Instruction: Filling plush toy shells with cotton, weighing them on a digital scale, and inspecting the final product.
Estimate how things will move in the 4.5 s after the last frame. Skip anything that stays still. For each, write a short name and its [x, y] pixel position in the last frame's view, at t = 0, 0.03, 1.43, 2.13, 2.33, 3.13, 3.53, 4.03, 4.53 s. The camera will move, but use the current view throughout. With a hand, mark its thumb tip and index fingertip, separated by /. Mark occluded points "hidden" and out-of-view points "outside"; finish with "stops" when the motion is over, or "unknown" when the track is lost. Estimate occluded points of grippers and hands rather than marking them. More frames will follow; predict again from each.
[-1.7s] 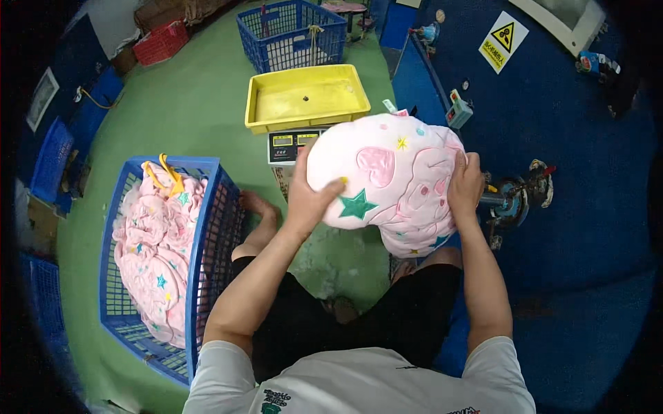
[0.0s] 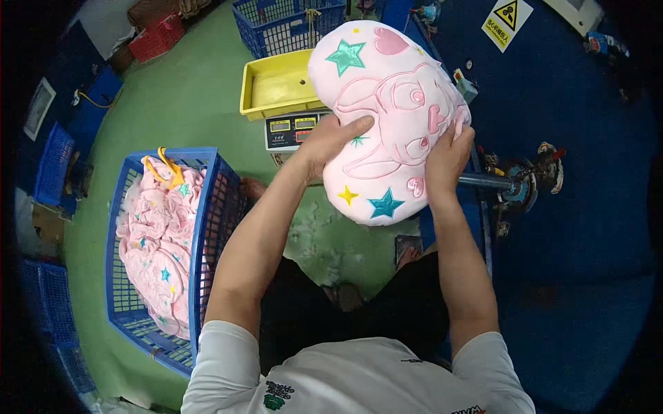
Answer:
pink embroidered plush pillow: [385, 122] [386, 121] [335, 139] [357, 207] [366, 208] [308, 149] [307, 125] [307, 79] [299, 74]
left hand: [370, 127]/[365, 124] [372, 125]/[366, 122] [285, 156]/[291, 143] [323, 220]/[316, 171] [321, 228]/[304, 209] [328, 212]/[312, 184] [291, 178]/[279, 147] [283, 87]/[283, 87] [307, 229]/[308, 226]
right hand: [450, 125]/[451, 130] [450, 125]/[451, 129] [418, 127]/[421, 135] [354, 172]/[375, 150] [356, 180]/[383, 163] [375, 138]/[391, 152] [382, 138]/[394, 153] [364, 152]/[382, 156] [365, 151]/[383, 149]

